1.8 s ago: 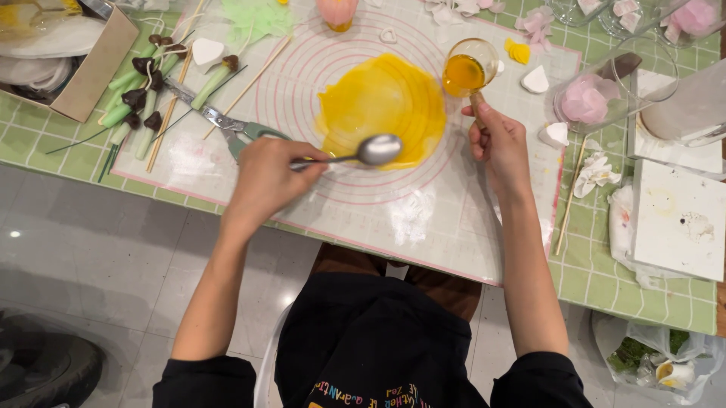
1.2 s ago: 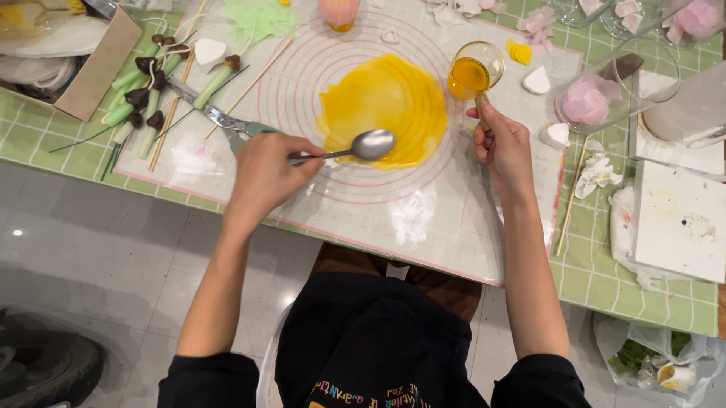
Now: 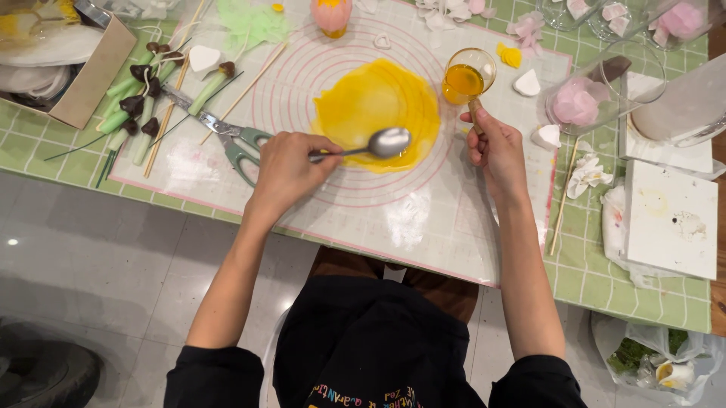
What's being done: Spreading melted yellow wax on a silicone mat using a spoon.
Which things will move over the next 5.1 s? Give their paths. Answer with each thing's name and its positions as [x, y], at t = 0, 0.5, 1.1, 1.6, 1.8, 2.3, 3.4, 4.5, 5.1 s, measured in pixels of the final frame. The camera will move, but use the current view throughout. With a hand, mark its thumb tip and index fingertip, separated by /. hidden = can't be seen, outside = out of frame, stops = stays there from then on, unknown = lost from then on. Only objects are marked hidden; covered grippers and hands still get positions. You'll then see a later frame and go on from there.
metal spoon: [358, 151] [352, 149] [334, 132] [333, 134] [357, 159] [357, 156] [315, 127] [343, 86] [340, 103]
left hand: [336, 159]/[335, 151] [324, 160]/[323, 150] [312, 142]/[308, 133] [312, 150]/[311, 140] [332, 164]/[330, 154] [333, 161]/[331, 152] [295, 142]/[292, 135] [318, 112]/[321, 107] [316, 120]/[317, 117]

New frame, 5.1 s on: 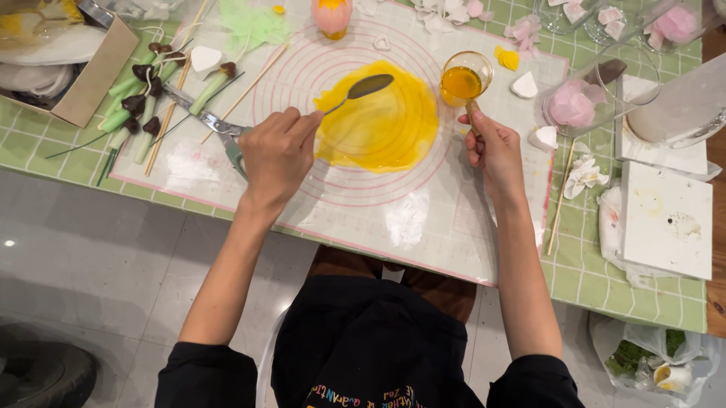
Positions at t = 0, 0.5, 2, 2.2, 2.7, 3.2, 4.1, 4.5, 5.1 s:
metal spoon: [339, 104] [364, 108] [321, 80] [348, 76] [314, 82] [303, 88] [301, 88] [303, 89] [305, 100]
small glass cup with wooden handle: [465, 79] [466, 81] [471, 80] [471, 79] [460, 81] [442, 77] [382, 96] stops
left hand: [315, 121]/[316, 117] [343, 122]/[345, 115] [302, 107]/[300, 95] [313, 109]/[323, 97] [301, 105]/[296, 95] [292, 110]/[287, 100] [291, 111]/[286, 101] [292, 112]/[287, 101] [288, 119]/[282, 109]
right hand: [478, 114]/[460, 123] [479, 114]/[462, 123] [483, 112]/[465, 121] [483, 112]/[465, 121] [474, 115]/[457, 124] [458, 113]/[443, 121] [408, 125]/[400, 133] [405, 127]/[397, 137] [410, 124]/[401, 136]

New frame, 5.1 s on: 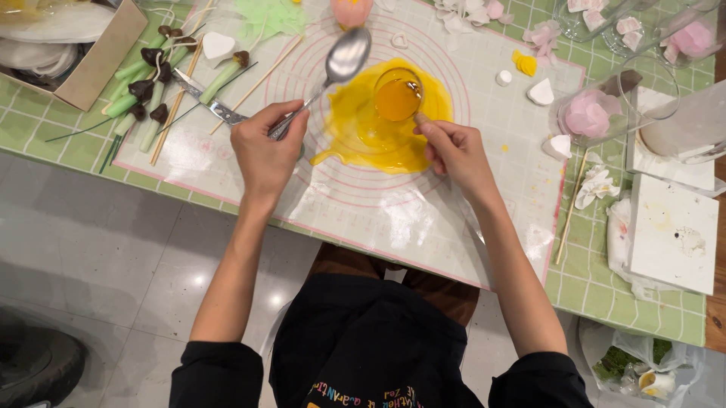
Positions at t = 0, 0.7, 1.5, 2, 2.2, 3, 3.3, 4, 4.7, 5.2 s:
metal spoon: [321, 92] [336, 138] [368, 159] [327, 135] [330, 140] [356, 136] [352, 116] [365, 117] [367, 117] [373, 115]
small glass cup with wooden handle: [398, 95] [467, 84] [488, 90] [491, 92] [489, 95] [493, 96] [499, 97] [502, 99] [616, 161] [623, 186]
left hand: [302, 111]/[296, 99] [315, 148]/[312, 140] [346, 163]/[347, 155] [307, 144]/[304, 136] [311, 148]/[308, 140] [340, 146]/[339, 139] [328, 128]/[330, 122] [335, 135]/[343, 128] [341, 129]/[345, 130] [346, 128]/[348, 130]
right hand: [426, 124]/[414, 136] [488, 119]/[467, 129] [506, 125]/[485, 135] [509, 127]/[487, 136] [509, 129]/[487, 138] [511, 132]/[489, 140] [516, 131]/[494, 139] [519, 133]/[496, 140] [620, 200]/[593, 199] [628, 217]/[602, 220]

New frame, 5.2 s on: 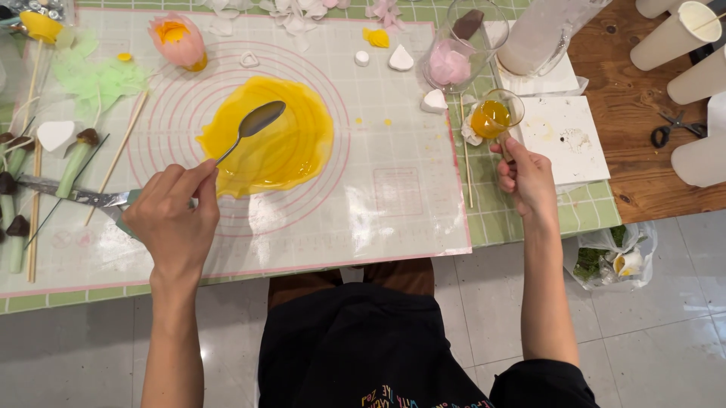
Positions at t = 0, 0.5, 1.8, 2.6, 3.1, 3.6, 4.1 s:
metal spoon: [231, 147] [219, 147] [379, 127] [448, 145] [444, 146] stops
small glass cup with wooden handle: [496, 116] [491, 128] [569, 109] [574, 115] [576, 113] [561, 111] [561, 121]
left hand: [210, 171]/[211, 171] [197, 172]/[199, 170] [352, 146]/[352, 148] [431, 157]/[428, 146] [426, 165]/[422, 156] [456, 190]/[457, 184] [466, 221]/[472, 216]
right hand: [511, 141]/[493, 152] [509, 154]/[495, 164] [583, 131]/[558, 138] [573, 135]/[562, 154] [571, 133]/[560, 147] [564, 135]/[553, 151] [554, 143]/[554, 137]

